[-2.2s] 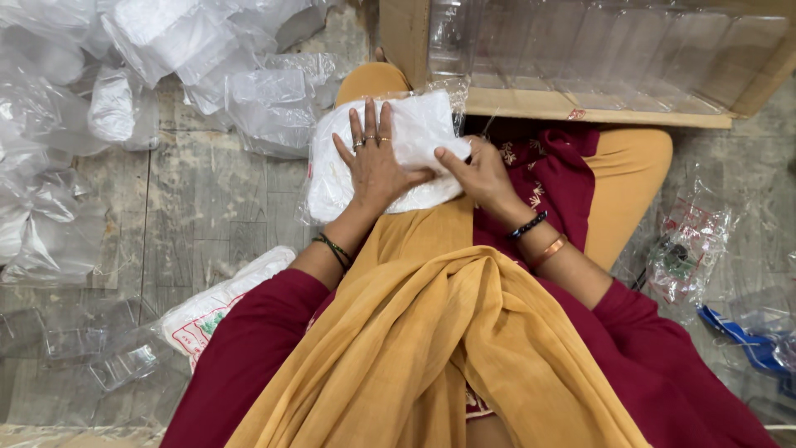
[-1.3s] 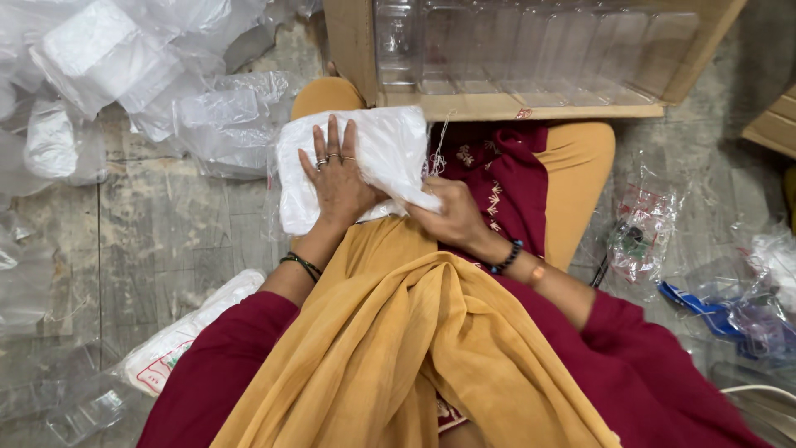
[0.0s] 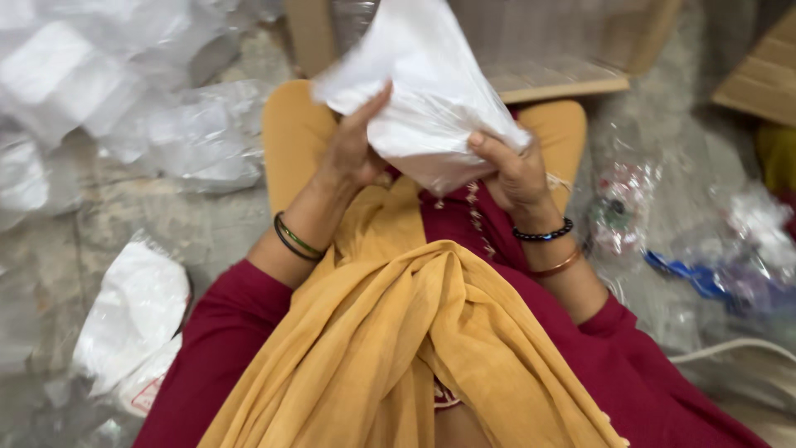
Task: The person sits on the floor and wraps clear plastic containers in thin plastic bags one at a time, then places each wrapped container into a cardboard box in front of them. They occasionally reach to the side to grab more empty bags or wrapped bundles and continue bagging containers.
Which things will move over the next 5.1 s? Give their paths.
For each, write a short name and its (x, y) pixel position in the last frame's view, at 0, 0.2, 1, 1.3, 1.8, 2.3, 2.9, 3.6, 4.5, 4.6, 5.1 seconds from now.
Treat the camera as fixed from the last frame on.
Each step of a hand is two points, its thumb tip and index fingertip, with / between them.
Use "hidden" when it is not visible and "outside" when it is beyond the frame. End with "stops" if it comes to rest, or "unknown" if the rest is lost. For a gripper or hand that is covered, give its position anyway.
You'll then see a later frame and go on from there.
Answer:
stack of thin white plastic bags: (420, 100) (419, 79) (617, 86) (513, 166) (514, 160) (505, 167) (514, 171) (515, 170) (434, 105) (433, 117) (435, 131)
left hand: (379, 90)/(406, 78) (355, 25)/(398, 14) (524, 130)/(567, 117) (492, 205)/(527, 205) (486, 217)/(502, 216) (486, 215)/(499, 215) (506, 139)/(501, 129) (506, 124)/(499, 135) (440, 73)/(444, 82) (422, 74)/(432, 83) (419, 53)/(434, 76)
right hand: (481, 140)/(477, 114) (524, 144)/(528, 136) (653, 170)/(635, 178) (613, 174)/(598, 173) (505, 196)/(507, 185) (505, 175)/(503, 154) (499, 168)/(510, 136) (538, 118)/(554, 111) (435, 110)/(450, 113) (417, 106)/(426, 110) (446, 62)/(442, 68)

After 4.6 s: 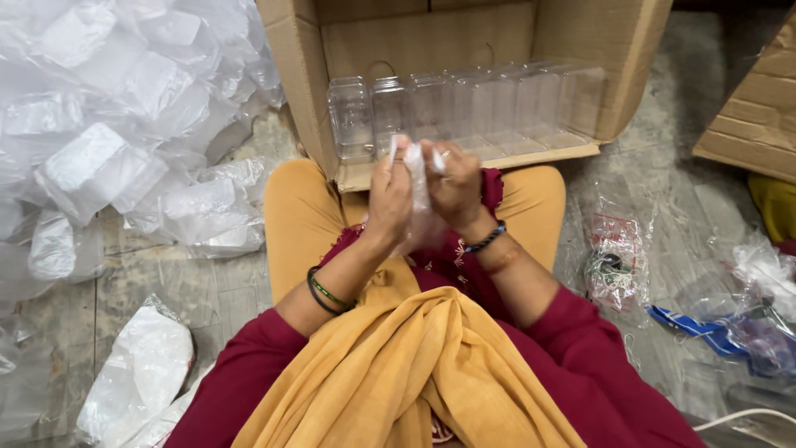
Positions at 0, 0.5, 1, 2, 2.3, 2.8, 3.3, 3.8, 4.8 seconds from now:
stack of thin white plastic bags: (417, 187) (422, 198) (419, 192) (423, 206) (403, 202) (491, 191) (490, 253) (260, 237) (345, 190)
clear plastic container: (580, 102) (580, 102) (580, 102) (580, 102) (580, 102) (568, 117) (564, 210) (229, 160) (261, 131)
thin translucent plastic bag: hidden hidden hidden (441, 212) (481, 218) (557, 132) (562, 213) (233, 167) (259, 133)
left hand: (406, 149)/(416, 155) (403, 131)/(419, 149) (411, 139)/(422, 141) (433, 161)/(430, 175) (425, 145)/(432, 138) (492, 140)/(497, 132) (513, 189)/(522, 200) (196, 178)/(238, 180) (333, 154)/(327, 136)
right hand: (398, 180)/(408, 183) (427, 138)/(424, 143) (457, 140)/(442, 162) (467, 156)/(461, 161) (508, 148)/(508, 136) (568, 159)/(563, 142) (550, 202)/(549, 197) (356, 197)/(359, 190) (372, 144)/(370, 134)

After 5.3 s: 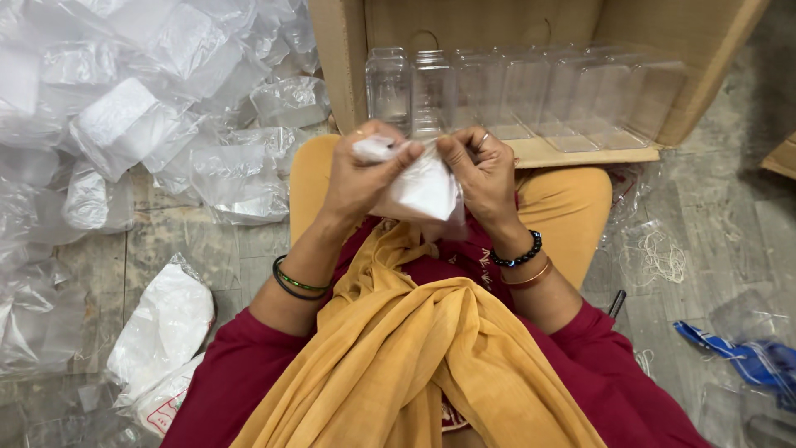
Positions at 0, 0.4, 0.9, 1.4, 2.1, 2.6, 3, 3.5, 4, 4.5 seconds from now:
stack of thin white plastic bags: (417, 184) (452, 213) (440, 241) (524, 178) (468, 250) (274, 192) (324, 148) (440, 146) (437, 193) (434, 219)
clear plastic container: (653, 100) (653, 100) (653, 100) (625, 100) (602, 249) (220, 115) (240, 108) (269, 97) stops
thin translucent plastic bag: (442, 193) (468, 217) (505, 228) (579, 101) (585, 242) (225, 126) (244, 116) (275, 99) stops
thin translucent plastic bag: hidden hidden hidden hidden hidden hidden hidden hidden (453, 194) (482, 207)
left hand: (416, 153)/(411, 150) (458, 173)/(458, 182) (473, 184)/(476, 197) (549, 70)/(549, 67) (533, 195)/(539, 205) (218, 126)/(243, 143) (272, 112)/(282, 95) (426, 137)/(421, 139) (464, 138)/(449, 136) (459, 152)/(469, 160)
right hand: (444, 142)/(443, 147) (495, 152)/(481, 162) (548, 162)/(541, 169) (616, 90)/(614, 85) (578, 204)/(568, 200) (415, 194)/(420, 190) (351, 183)/(358, 122) (443, 168)/(455, 139) (483, 138)/(478, 140) (544, 143)/(538, 145)

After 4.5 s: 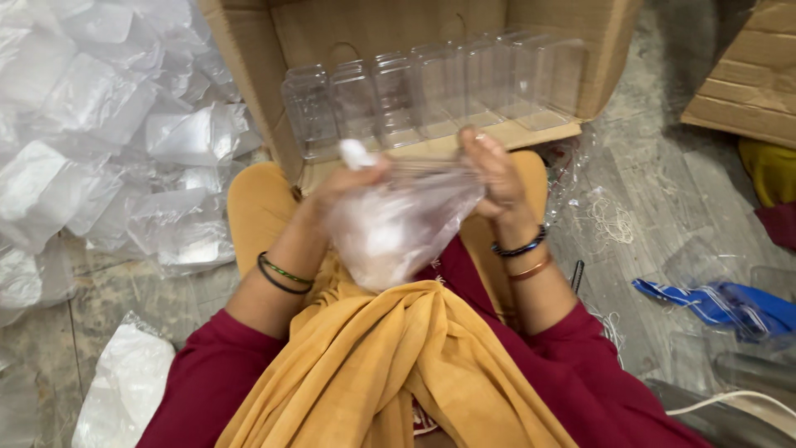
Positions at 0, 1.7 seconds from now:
stack of thin white plastic bags: (377, 230) (156, 283)
clear plastic container: (560, 77) (155, 140)
thin translucent plastic bag: (423, 209) (159, 173)
left hand: (388, 160)/(400, 166) (147, 211)/(138, 192)
right hand: (471, 136)/(466, 139) (332, 123)/(334, 76)

